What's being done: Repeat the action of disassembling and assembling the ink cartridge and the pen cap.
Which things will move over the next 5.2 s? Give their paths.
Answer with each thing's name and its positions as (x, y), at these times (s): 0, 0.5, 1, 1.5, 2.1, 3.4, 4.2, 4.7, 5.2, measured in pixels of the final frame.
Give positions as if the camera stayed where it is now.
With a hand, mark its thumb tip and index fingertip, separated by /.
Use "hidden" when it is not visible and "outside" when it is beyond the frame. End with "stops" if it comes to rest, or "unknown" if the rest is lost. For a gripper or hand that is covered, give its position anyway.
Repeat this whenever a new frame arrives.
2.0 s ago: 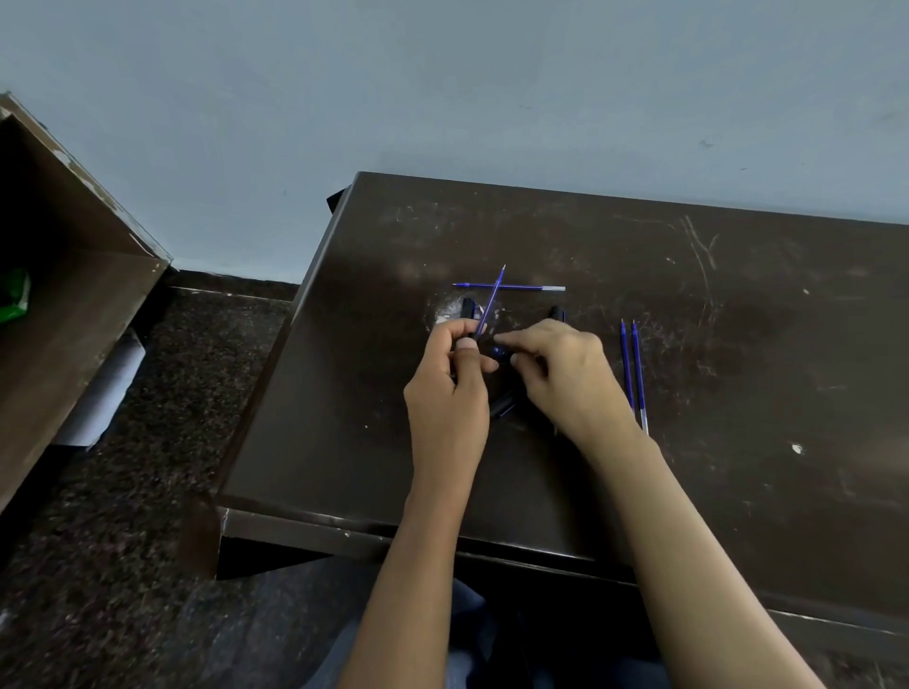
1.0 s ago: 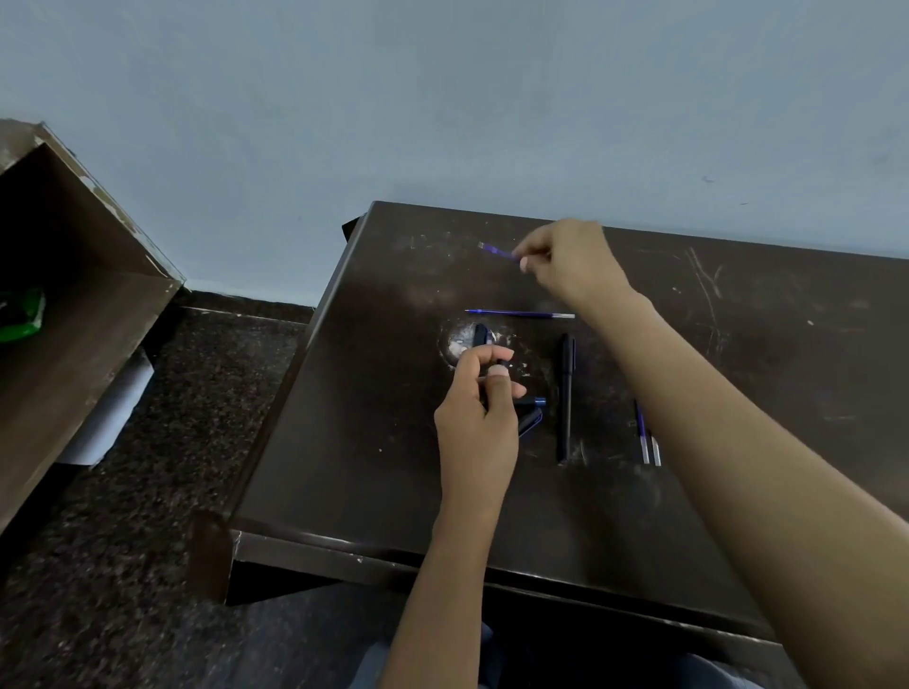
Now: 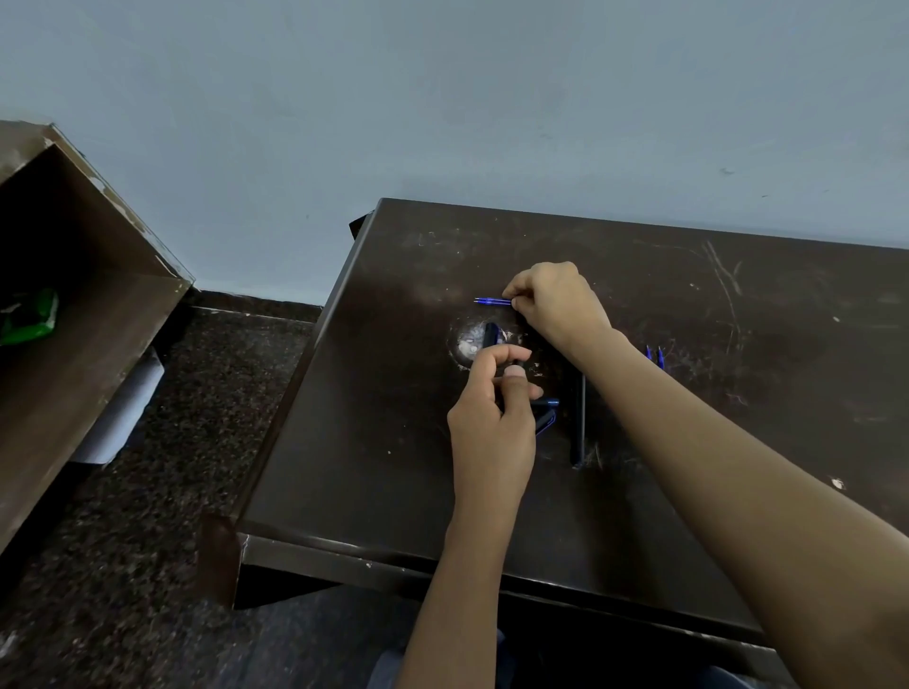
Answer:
blue ink refill: (501, 300) (502, 294) (504, 294) (534, 298) stops
blue ink refill: (501, 304) (502, 298) (504, 298) (534, 301) stops
black pen barrel: (510, 367) (510, 366) (512, 366) (509, 371) (516, 361) (505, 369) (512, 374) (514, 374) (490, 393)
blue ink refill: (649, 352) (649, 352) (649, 352) (659, 374) (671, 399) (546, 334) (556, 343) (550, 352) hidden
black and blue pen tip section: (545, 402) (545, 402) (545, 402) (545, 402) (545, 402) hidden (612, 316) (584, 320) (534, 336)
left hand: (514, 365)/(529, 349) (512, 364)/(529, 350) (515, 366)/(532, 351) (510, 370)/(532, 354) (512, 360)/(530, 355) (503, 363)/(525, 358) (516, 370)/(530, 360) (519, 366)/(531, 357) (507, 371)/(519, 368)
right hand: (519, 297)/(503, 297) (522, 292)/(505, 292) (526, 291)/(507, 290) (561, 291)/(551, 279) (659, 401)/(686, 407) (521, 401)/(514, 383) (608, 307)/(593, 305) (581, 307)/(572, 309) (530, 328)/(522, 318)

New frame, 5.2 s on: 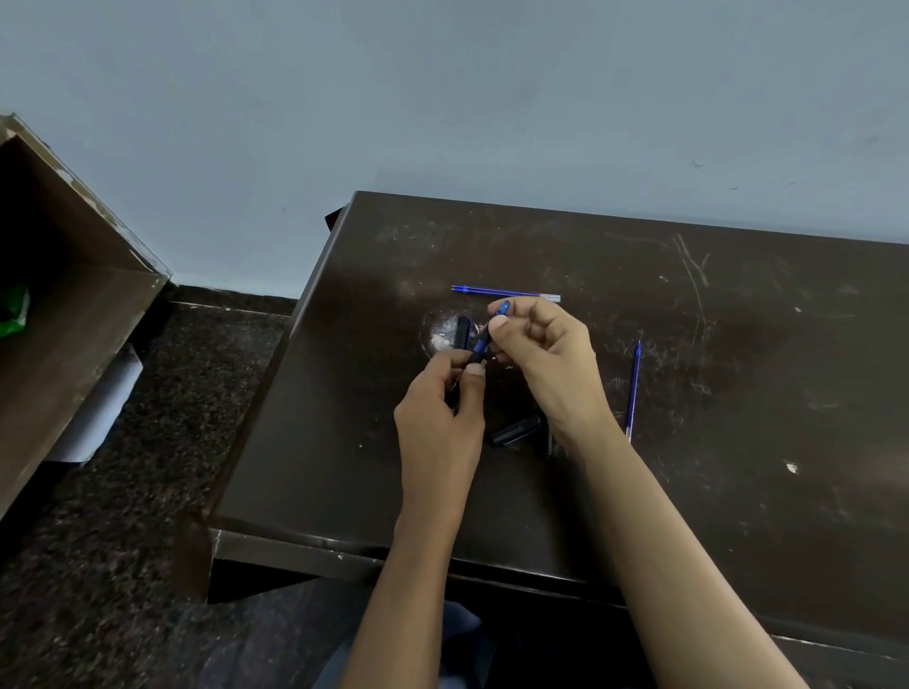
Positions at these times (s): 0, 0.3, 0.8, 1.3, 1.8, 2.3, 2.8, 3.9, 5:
black pen barrel: (457, 386) (451, 387) (461, 386) (471, 379) (465, 384) (467, 385) (465, 384) (469, 375) (480, 361)
black and blue pen tip section: (489, 331) (478, 335) (493, 334) (502, 332) (499, 332) (503, 332) (502, 330) (507, 321) (506, 342)
black pen cap: (517, 430) (517, 430) (517, 430) (517, 430) (517, 430) (517, 430) (517, 430) (517, 430) (553, 317)
left hand: (474, 364)/(486, 361) (461, 358)/(484, 367) (475, 359)/(494, 366) (488, 364)/(486, 364) (476, 356)/(491, 377) (479, 356)/(499, 372) (480, 359)/(495, 367) (481, 364)/(489, 360) (471, 364)/(473, 347)
right hand: (496, 322)/(489, 312) (488, 328)/(472, 319) (496, 321)/(493, 322) (499, 315)/(499, 323) (499, 315)/(497, 325) (503, 311)/(502, 325) (503, 313)/(497, 320) (488, 344)/(485, 324) (558, 329)/(548, 307)

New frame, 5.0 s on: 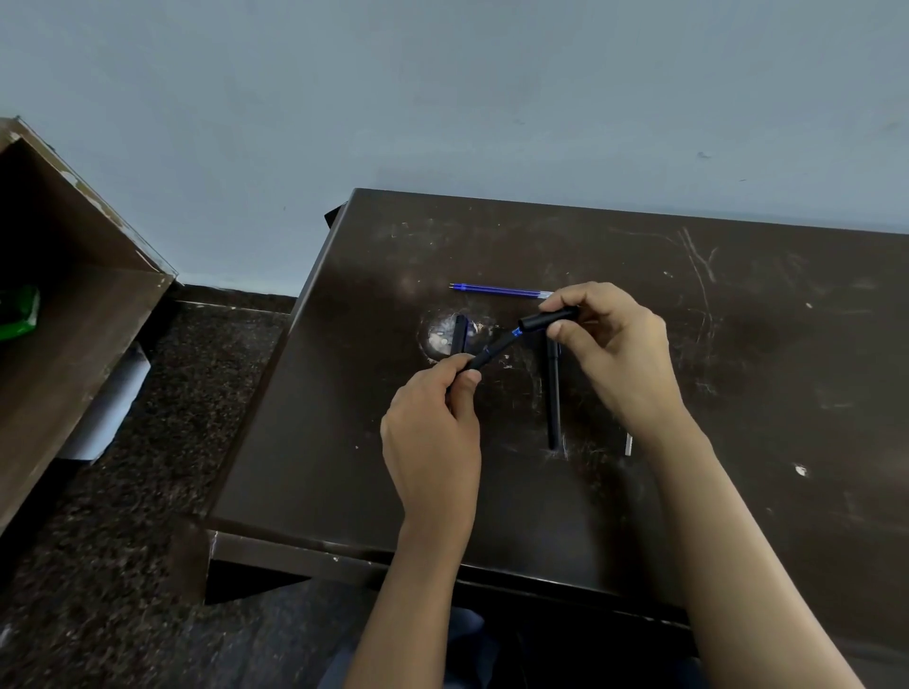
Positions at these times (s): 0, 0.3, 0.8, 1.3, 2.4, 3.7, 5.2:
black pen barrel: (474, 362) (478, 366) (483, 385) (503, 388) (532, 398) (512, 419) (512, 419)
black pen cap: (548, 317) (562, 318) (533, 355) (532, 343) (532, 350) (527, 348) hidden
black pen cap: (460, 335) (460, 335) (460, 335) (460, 335) (460, 335) (460, 335) (481, 327)
left hand: (466, 365)/(469, 347) (472, 367)/(473, 350) (485, 379)/(480, 359) (496, 378)/(493, 359) (522, 405)/(518, 361) (493, 392)/(487, 353) (469, 357)/(483, 377)
right hand: (555, 328)/(545, 306) (568, 327)/(557, 307) (536, 360)/(519, 351) (542, 350)/(535, 312) (528, 392)/(544, 345) (533, 381)/(549, 339) (466, 333)/(460, 323)

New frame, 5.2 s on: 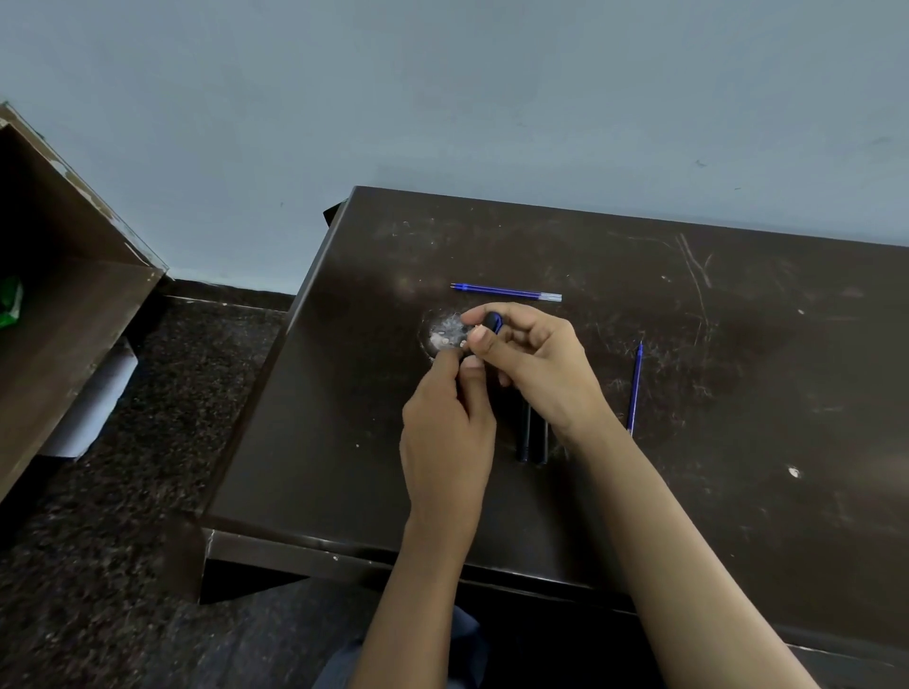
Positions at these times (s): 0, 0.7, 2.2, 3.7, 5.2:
black pen barrel: (463, 374) (466, 386) (463, 387) (458, 383) (424, 378)
black pen cap: (487, 327) (502, 328) (480, 401) stops
black and blue pen tip section: hidden hidden (488, 334) (480, 327) (511, 311)
left hand: (474, 356)/(487, 376) (482, 358)/(494, 380) (479, 365)/(498, 380) (474, 354)/(505, 380) (428, 356)/(457, 352)
right hand: (472, 332)/(465, 322) (491, 328)/(479, 325) (480, 330)/(478, 336) (478, 327)/(474, 322) (528, 317)/(504, 296)

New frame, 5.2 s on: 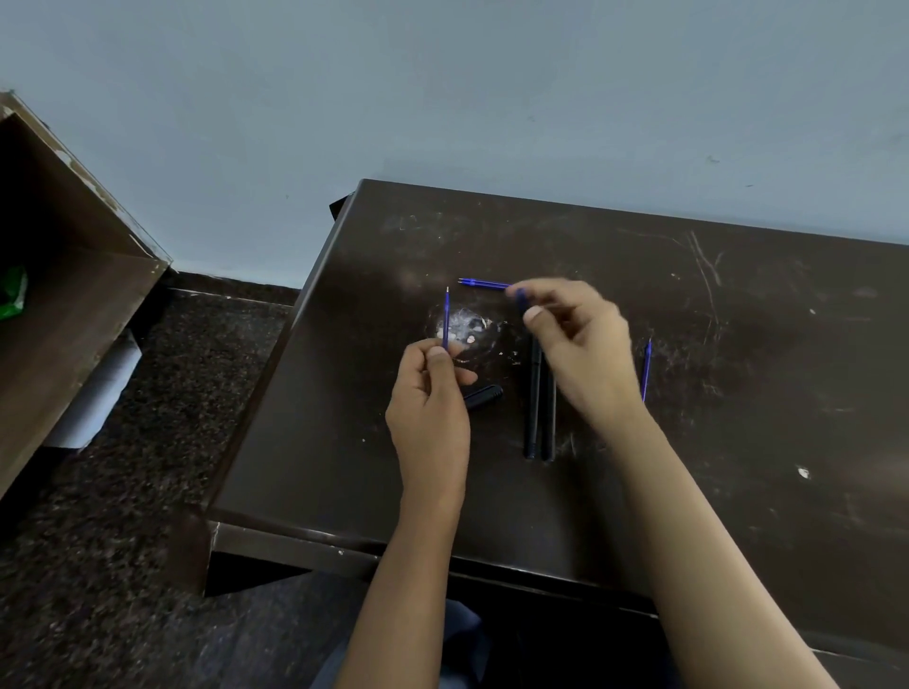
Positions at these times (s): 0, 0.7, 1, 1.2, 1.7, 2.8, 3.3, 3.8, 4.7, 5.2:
black pen barrel: (435, 372) (441, 369) (473, 376) (475, 377) (469, 376) (411, 371) (405, 371) (414, 370) (480, 355) (479, 359)
black and blue pen tip section: (524, 305) (476, 338) (444, 329) (444, 329) (444, 329) (383, 295) (454, 362) (486, 381) stops
blue ink refill: (446, 318) (445, 322) (486, 321) (532, 276) (477, 266) (507, 282) stops
blue ink refill: (646, 371) (646, 371) (646, 371) (646, 371) (646, 371) (646, 371) (646, 371) (646, 371) (580, 289) (557, 293)
left hand: (436, 350)/(465, 347) (441, 351)/(470, 347) (485, 352)/(515, 359) (487, 354)/(514, 357) (477, 352)/(503, 353) (406, 346)/(435, 338) (396, 351)/(427, 340) (409, 351)/(442, 343) (478, 347)/(507, 339) (480, 349)/(504, 341)
right hand: (538, 313)/(513, 292) (492, 344)/(473, 337) (495, 333)/(487, 333) (558, 246)/(554, 237) (509, 265)/(491, 266) (409, 287)/(393, 287) (479, 364)/(462, 353) (532, 326)/(523, 320) (599, 280)/(586, 275) (577, 282)/(561, 284)

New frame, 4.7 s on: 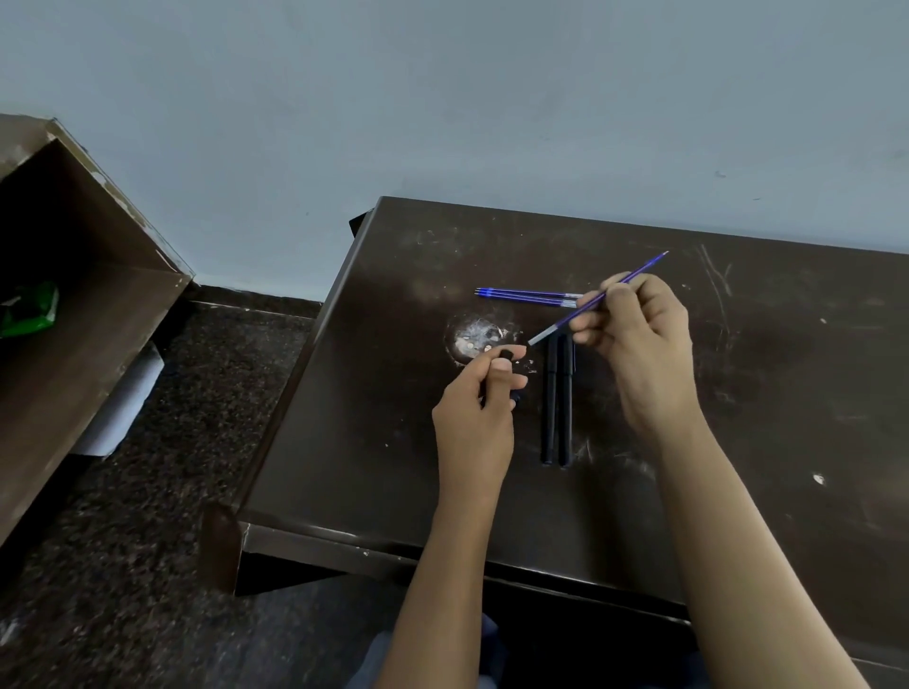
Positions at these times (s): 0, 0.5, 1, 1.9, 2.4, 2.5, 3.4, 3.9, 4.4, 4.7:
black pen barrel: (500, 362) (498, 366) (469, 363) (465, 367) (481, 368) (484, 368) (490, 370) (490, 386) (490, 382) (500, 379)
black and blue pen tip section: (507, 387) (507, 387) (507, 387) (537, 322) (555, 300) (547, 307) (543, 314) (538, 332) stops
blue ink refill: (598, 298) (576, 302) (490, 323) (488, 332) (508, 334) (509, 337) (515, 347) hidden hidden hidden
left hand: (498, 355)/(525, 347) (500, 356)/(522, 349) (464, 352)/(491, 350) (463, 358)/(481, 338) (477, 361)/(500, 342) (481, 362)/(506, 345) (487, 359)/(511, 346) (498, 356)/(521, 382) (497, 363)/(515, 373) (513, 373)/(520, 363)
right hand: (613, 290)/(600, 286) (592, 292)/(576, 294) (510, 359)/(482, 344) (542, 321)/(536, 309) (564, 292)/(557, 286) (556, 298)/(548, 291) (553, 304)/(544, 298) (545, 321)/(535, 319) (531, 329)/(529, 317) (531, 329)/(531, 320)

